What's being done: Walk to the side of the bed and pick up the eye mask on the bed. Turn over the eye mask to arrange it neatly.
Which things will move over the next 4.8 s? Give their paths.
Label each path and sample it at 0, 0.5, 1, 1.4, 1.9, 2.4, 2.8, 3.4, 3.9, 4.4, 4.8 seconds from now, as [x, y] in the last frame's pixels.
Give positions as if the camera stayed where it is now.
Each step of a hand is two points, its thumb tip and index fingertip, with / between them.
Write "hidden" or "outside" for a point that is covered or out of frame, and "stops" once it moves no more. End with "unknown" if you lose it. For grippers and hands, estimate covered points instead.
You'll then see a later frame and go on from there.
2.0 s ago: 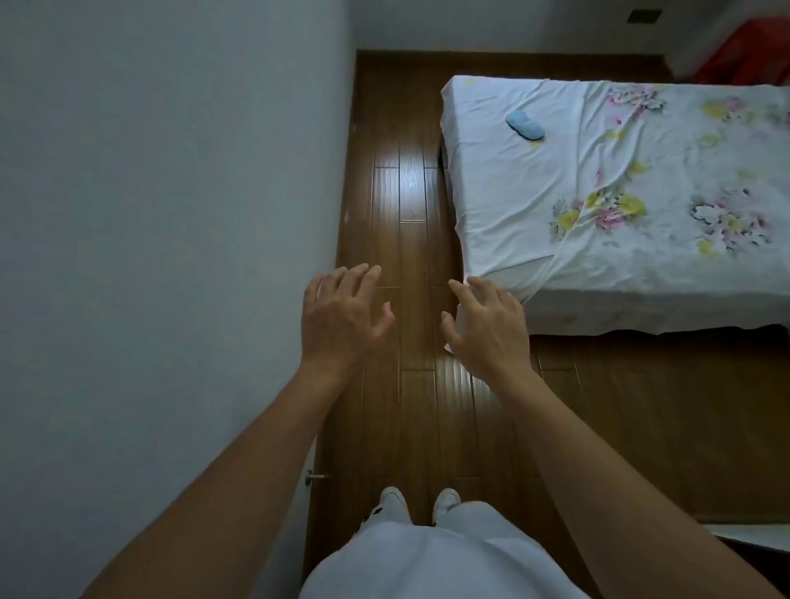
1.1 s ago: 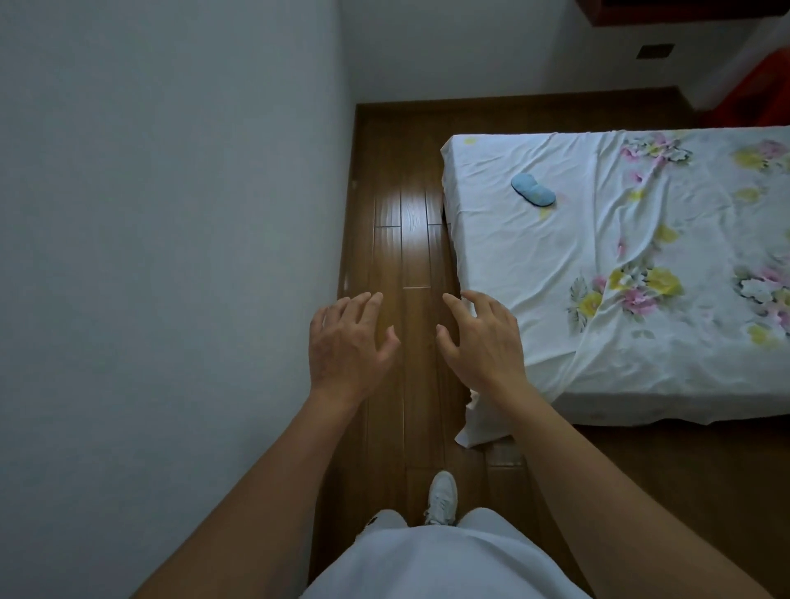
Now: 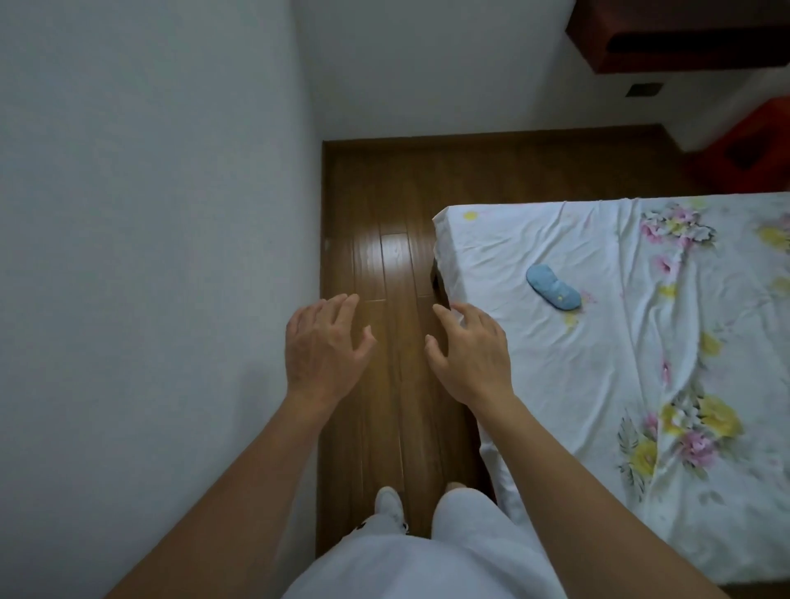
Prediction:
blue and black eye mask: [553, 288] [553, 288] [553, 288] [553, 288] [553, 288] [553, 288] [561, 289] [589, 263] [638, 195] [677, 146] [675, 135]
left hand: [365, 329]/[348, 300] [380, 207]/[369, 187] [457, 123]/[453, 107] [534, 142]/[538, 133] [557, 202]/[570, 195] [535, 274]/[554, 275] [542, 285]/[553, 284] [587, 267]/[591, 265] [634, 194]/[641, 204] [660, 165]/[666, 174] [669, 145]/[688, 145]
right hand: [430, 338]/[441, 308] [443, 232]/[453, 217] [501, 157]/[514, 149] [571, 194]/[589, 189] [583, 244]/[606, 241] [567, 296]/[580, 291] [560, 310]/[572, 300] [599, 266]/[616, 280] [663, 186]/[664, 192] [714, 125]/[733, 99] [681, 153]/[675, 126]

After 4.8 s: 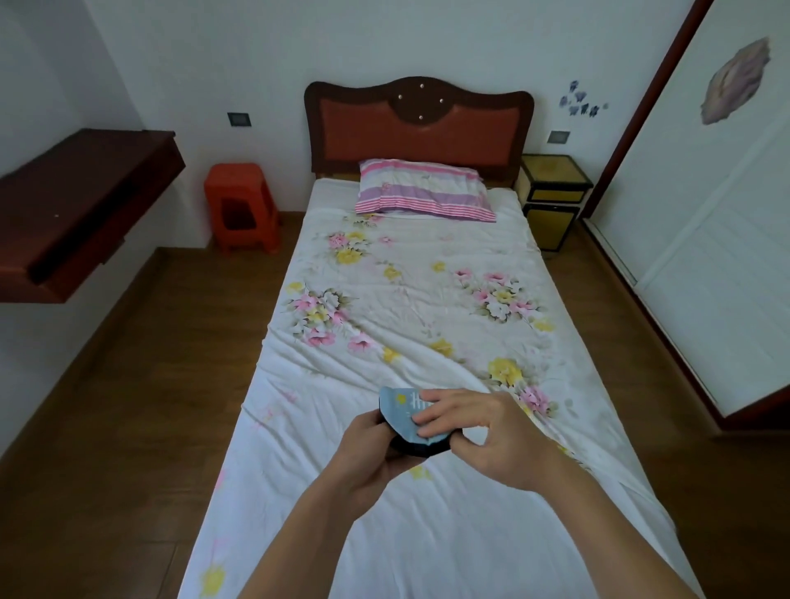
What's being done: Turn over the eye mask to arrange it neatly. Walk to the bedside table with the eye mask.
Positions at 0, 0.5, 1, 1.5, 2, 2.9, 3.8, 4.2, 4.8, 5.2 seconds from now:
blue and black eye mask: [413, 420] [420, 420] [432, 426] [481, 448] [599, 572] outside outside outside outside outside
left hand: [415, 425]/[435, 413] [431, 420]/[427, 410] [444, 429]/[434, 413] [498, 457]/[485, 440] [620, 593]/[610, 564] outside outside outside outside outside
right hand: [453, 432]/[421, 430] [457, 410]/[440, 390] [491, 420]/[472, 414] [532, 456]/[510, 445] outside/[652, 594] outside outside outside outside outside

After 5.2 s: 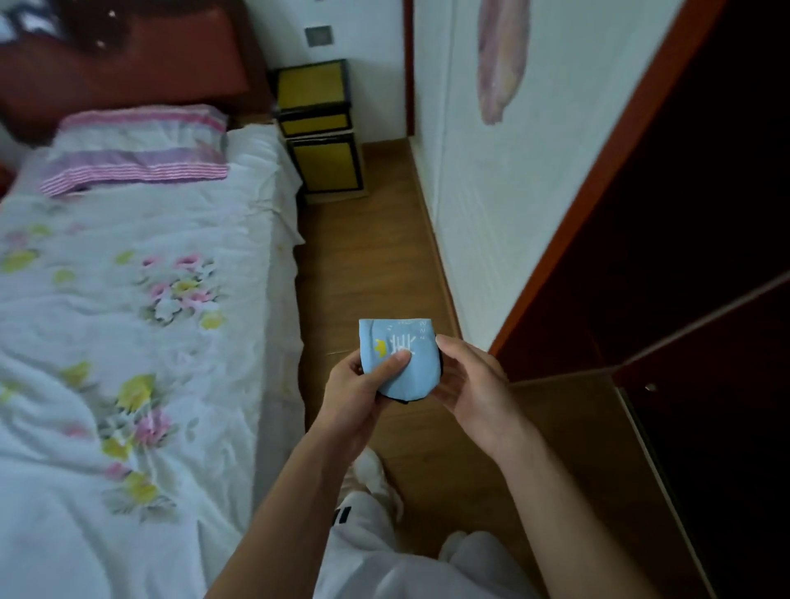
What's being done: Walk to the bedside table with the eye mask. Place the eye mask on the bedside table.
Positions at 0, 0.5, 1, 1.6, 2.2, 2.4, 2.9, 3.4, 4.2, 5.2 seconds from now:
blue and black eye mask: [400, 358] [283, 196] [253, 119] [278, 16] outside outside outside [291, 47] [306, 85] [306, 81]
left hand: [406, 353]/[402, 347] [284, 185]/[292, 198] [252, 109]/[260, 126] [279, 8]/[282, 24] outside outside outside [293, 50]/[292, 51] [307, 87]/[302, 92] [312, 92]/[307, 82]
right hand: [436, 341]/[420, 343] [306, 181]/[299, 189] [270, 105]/[266, 114] outside/[285, 7] outside outside outside [306, 39]/[307, 42] [322, 98]/[327, 93] [322, 99]/[328, 93]

